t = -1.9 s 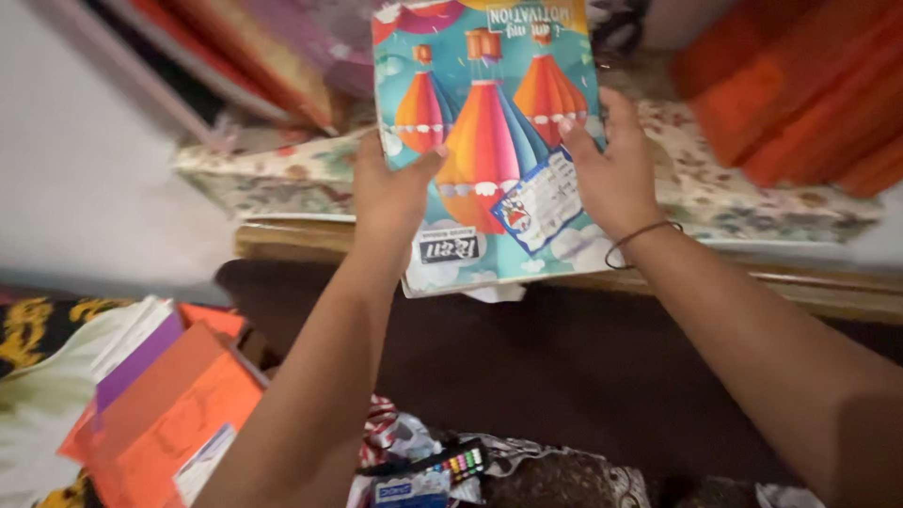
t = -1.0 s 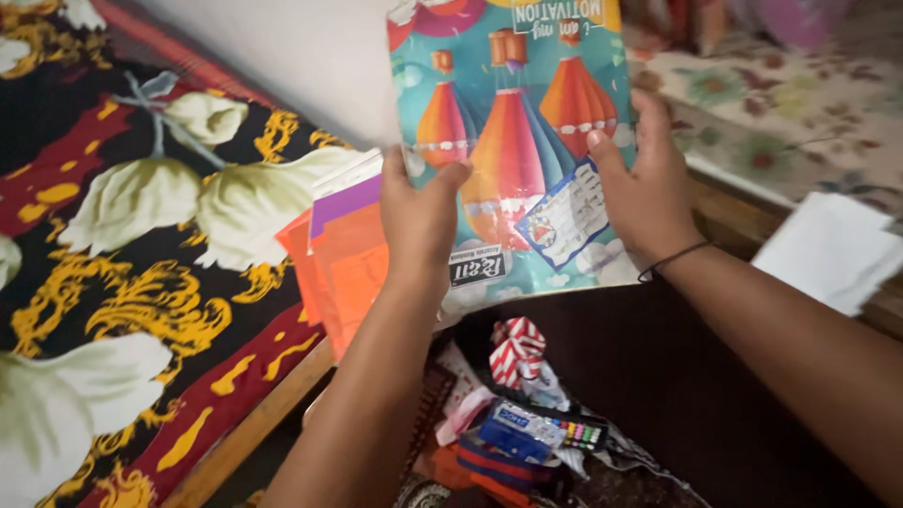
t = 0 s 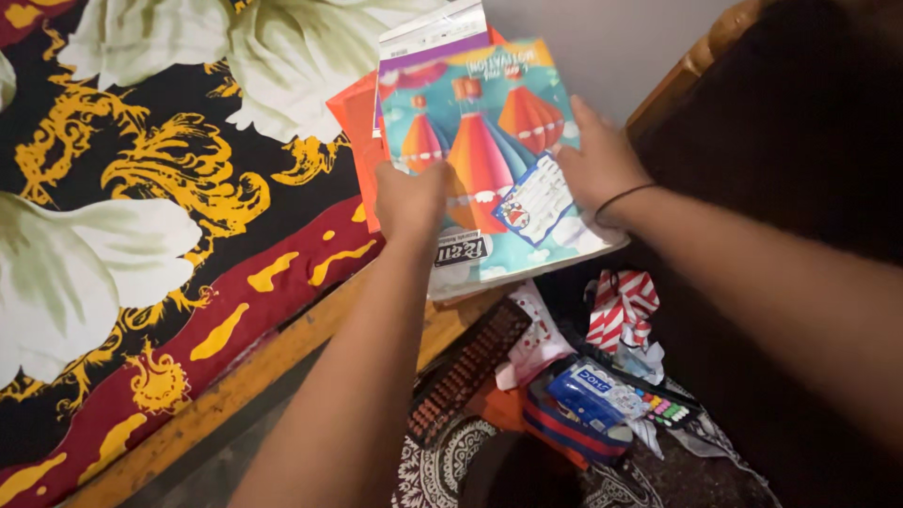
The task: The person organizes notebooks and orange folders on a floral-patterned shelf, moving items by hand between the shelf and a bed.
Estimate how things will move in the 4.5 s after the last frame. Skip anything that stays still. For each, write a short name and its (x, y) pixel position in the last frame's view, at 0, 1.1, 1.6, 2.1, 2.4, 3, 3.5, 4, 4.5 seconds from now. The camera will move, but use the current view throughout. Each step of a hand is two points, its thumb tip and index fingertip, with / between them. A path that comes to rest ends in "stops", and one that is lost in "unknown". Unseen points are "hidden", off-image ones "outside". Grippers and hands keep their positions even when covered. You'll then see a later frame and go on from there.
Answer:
teal notebook with hot-air balloon cover: (494, 167) (479, 152) (479, 152) (479, 152) (479, 152) (479, 152) hidden hidden hidden
left hand: (444, 173)/(403, 171) (642, 116)/(621, 80) outside unknown
right hand: (560, 147)/(578, 94) (617, 145)/(609, 105) outside unknown

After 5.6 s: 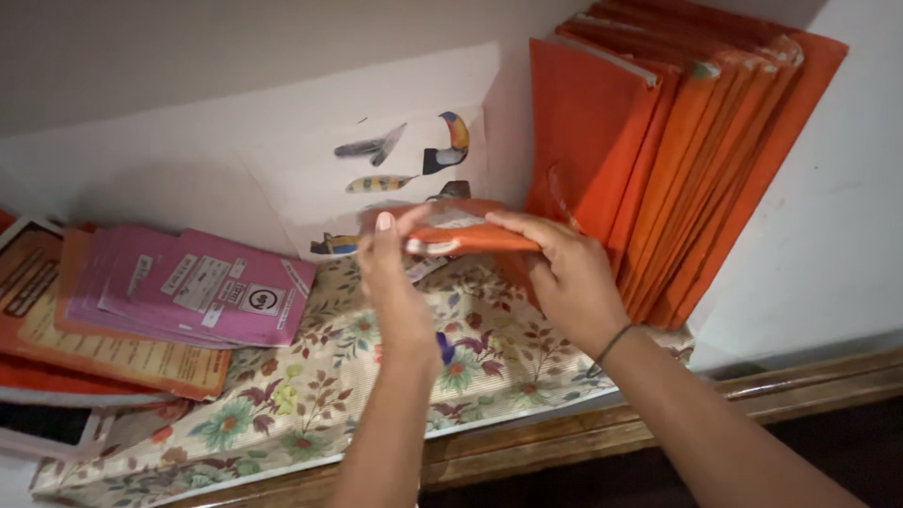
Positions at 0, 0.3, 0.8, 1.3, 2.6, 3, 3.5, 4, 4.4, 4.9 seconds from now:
orange notebook with bright patch and white label: (473, 240) (457, 280) (456, 308) (445, 318) (491, 290) (477, 278) (470, 244) (453, 229) stops
left hand: (393, 222)/(423, 211) (377, 263)/(403, 263) (433, 257)/(419, 281) (391, 262)/(403, 280) (459, 280)/(421, 244) (447, 262)/(413, 229) (431, 242)/(397, 227) (417, 225)/(359, 212) (413, 232)/(356, 215) (413, 232)/(357, 215)
right hand: (540, 261)/(494, 215) (519, 290)/(464, 273) (502, 302)/(474, 273) (495, 285)/(481, 237) (503, 222)/(490, 211) (493, 219)/(485, 209) (458, 210)/(453, 193) (451, 204)/(449, 191) (458, 206)/(454, 191) (462, 209)/(481, 171)

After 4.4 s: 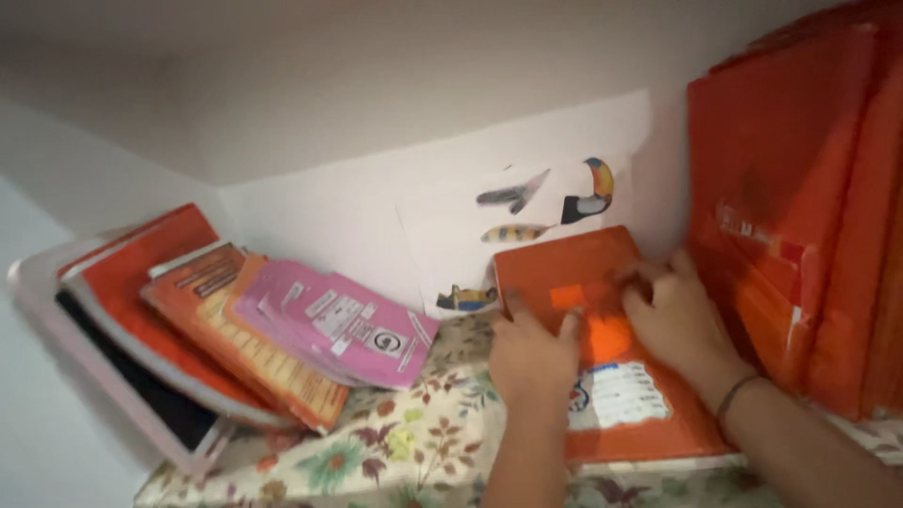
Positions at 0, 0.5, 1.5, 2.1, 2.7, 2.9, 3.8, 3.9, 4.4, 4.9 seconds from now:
orange notebook with bright patch and white label: (595, 346) (602, 344) (624, 346) (432, 455) outside outside outside outside outside outside
left hand: (580, 314)/(507, 291) (579, 314)/(508, 291) (587, 329)/(502, 275) outside/(207, 392) outside outside outside outside outside outside
right hand: (632, 291)/(625, 275) (631, 300)/(652, 261) (666, 300)/(654, 259) (484, 394)/(458, 314) outside outside outside outside outside outside

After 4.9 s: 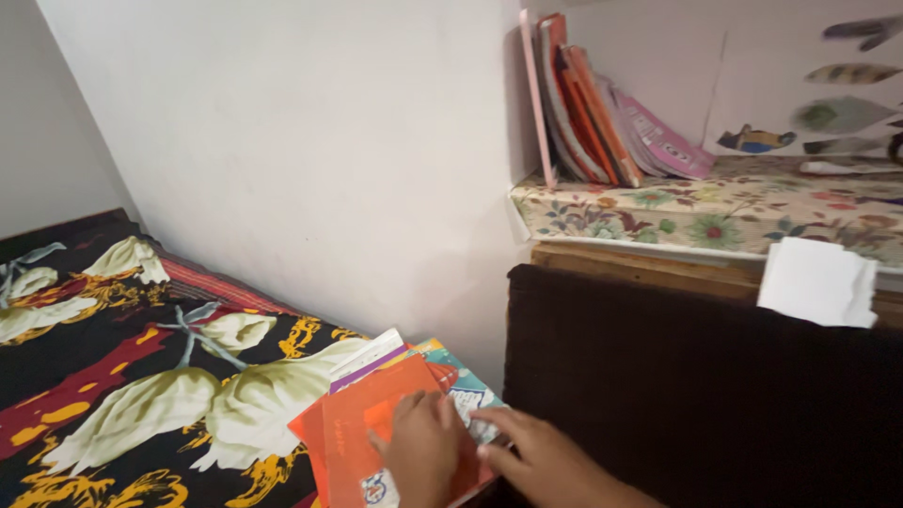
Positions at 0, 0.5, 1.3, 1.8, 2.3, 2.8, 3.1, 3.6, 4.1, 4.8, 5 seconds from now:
left hand: (446, 401)/(436, 395) (621, 249)/(608, 255) outside outside outside outside outside outside outside outside outside
right hand: (485, 453)/(475, 419) (644, 338)/(631, 310) outside outside outside outside outside outside outside outside outside

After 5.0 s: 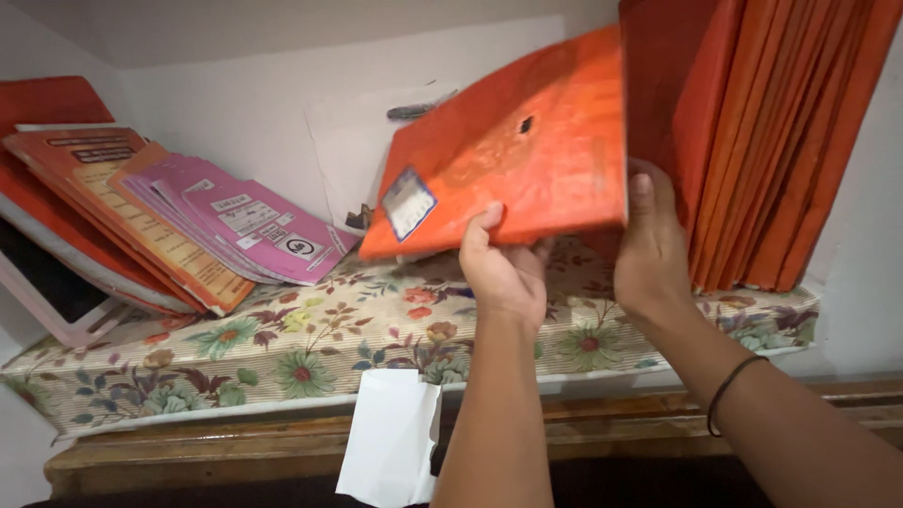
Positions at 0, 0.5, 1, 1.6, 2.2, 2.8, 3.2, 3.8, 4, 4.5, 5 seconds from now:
orange notebook with motorcycle print and torn hole: (511, 148) (662, 193) (605, 186) (596, 264) (572, 265) (557, 275) (539, 251) (313, 343) (235, 399) outside outside
left hand: (492, 208)/(496, 191) (520, 212)/(537, 198) (534, 223)/(555, 207) (490, 258)/(480, 237) (493, 242)/(471, 232) (490, 246)/(470, 227) (520, 283)/(469, 202) (286, 384)/(247, 285) (204, 447)/(164, 355) outside outside
right hand: (642, 179)/(625, 165) (629, 220)/(617, 199) (623, 262)/(623, 228) (676, 185)/(618, 202) (629, 257)/(611, 227) (611, 272)/(596, 224) (611, 269)/(605, 209) (423, 337)/(429, 259) (337, 373)/(349, 295) (172, 487)/(187, 396) outside

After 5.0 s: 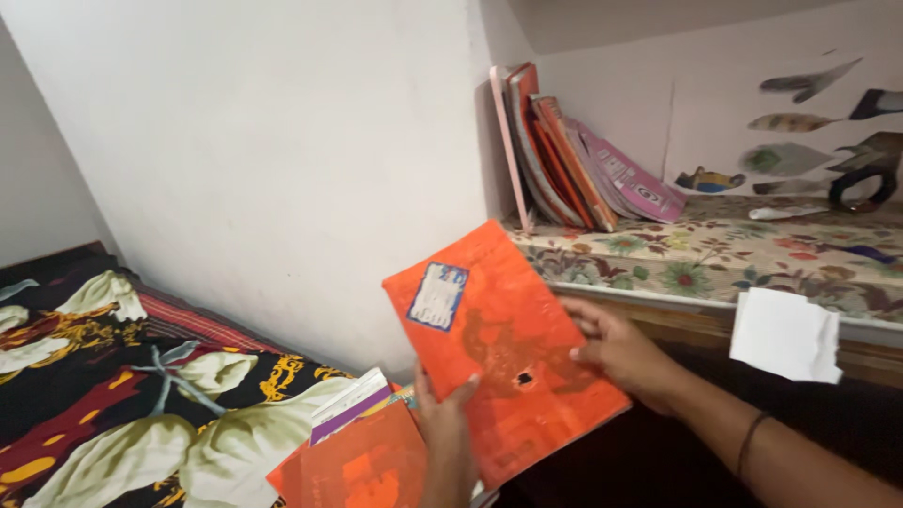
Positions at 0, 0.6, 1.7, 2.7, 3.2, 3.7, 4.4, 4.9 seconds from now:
orange notebook with motorcycle print and torn hole: (505, 350) (431, 421) (431, 415) (431, 415) (431, 415) hidden hidden hidden
left hand: (477, 380)/(432, 349) (408, 442)/(388, 413) (549, 327)/(549, 345) outside outside outside outside outside
right hand: (573, 356)/(548, 306) (476, 436)/(478, 378) (564, 397)/(556, 388) outside outside outside outside outside

